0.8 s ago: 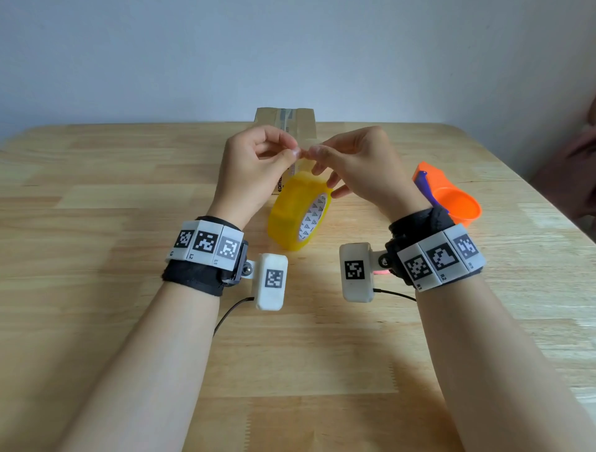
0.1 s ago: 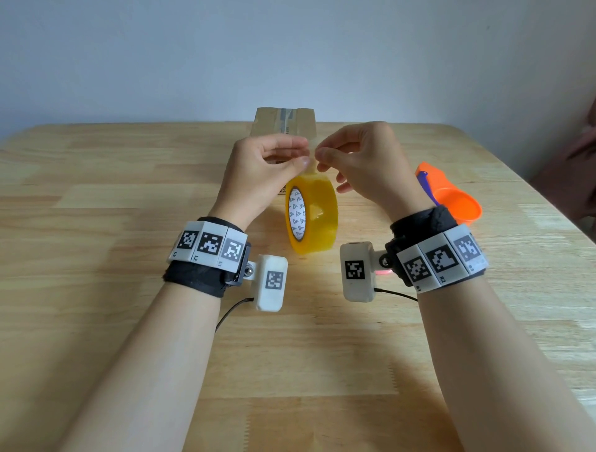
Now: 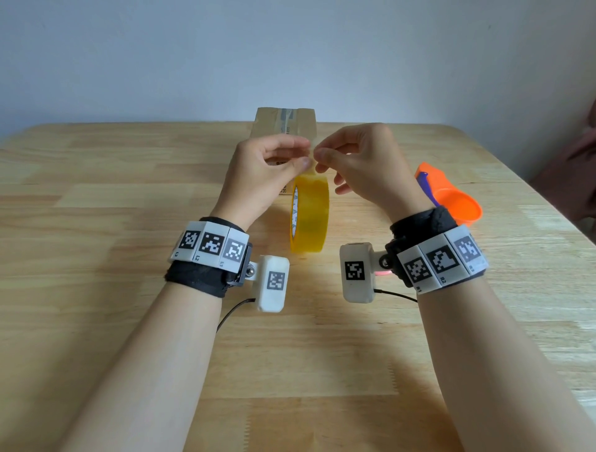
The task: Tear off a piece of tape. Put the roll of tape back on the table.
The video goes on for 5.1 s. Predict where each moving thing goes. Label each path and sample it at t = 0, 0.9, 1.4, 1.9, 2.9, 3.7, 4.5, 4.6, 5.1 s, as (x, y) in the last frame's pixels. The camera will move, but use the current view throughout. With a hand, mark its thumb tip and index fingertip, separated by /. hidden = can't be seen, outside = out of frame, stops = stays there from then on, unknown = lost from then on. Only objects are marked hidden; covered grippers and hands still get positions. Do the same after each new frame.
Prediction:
yellowish roll of packing tape: (309, 213) (315, 214) (315, 214) (307, 212) (315, 215) (312, 220) (374, 216) (382, 208) (382, 208)
small cardboard box: (284, 147) (284, 147) (284, 147) (284, 147) (284, 147) (284, 147) (284, 147) (284, 147) (300, 154)
left hand: (309, 161)/(310, 143) (305, 153)/(310, 157) (310, 156)/(307, 153) (310, 153)/(304, 152) (310, 169)/(302, 159) (318, 215)/(312, 200) (288, 174)/(285, 165) (268, 169)/(258, 158) (269, 174)/(261, 168)
right hand: (321, 151)/(317, 156) (333, 148)/(338, 138) (316, 164)/(314, 159) (311, 161)/(310, 161) (318, 156)/(321, 163) (307, 172)/(320, 185) (346, 216)/(359, 208) (344, 193)/(356, 191) (325, 174)/(329, 167)

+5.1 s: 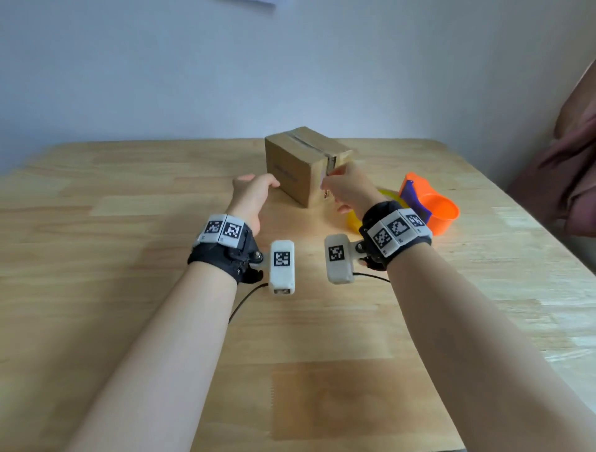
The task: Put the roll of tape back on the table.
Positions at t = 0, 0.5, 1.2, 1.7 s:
small cardboard box: (306, 166) (303, 166) (286, 211) (291, 212)
left hand: (281, 183)/(272, 178) (295, 155)/(283, 157) (270, 203)/(245, 196) (275, 207)/(250, 200)
right hand: (327, 182)/(329, 176) (337, 168)/(331, 162) (351, 231)/(331, 223) (361, 255)/(369, 252)

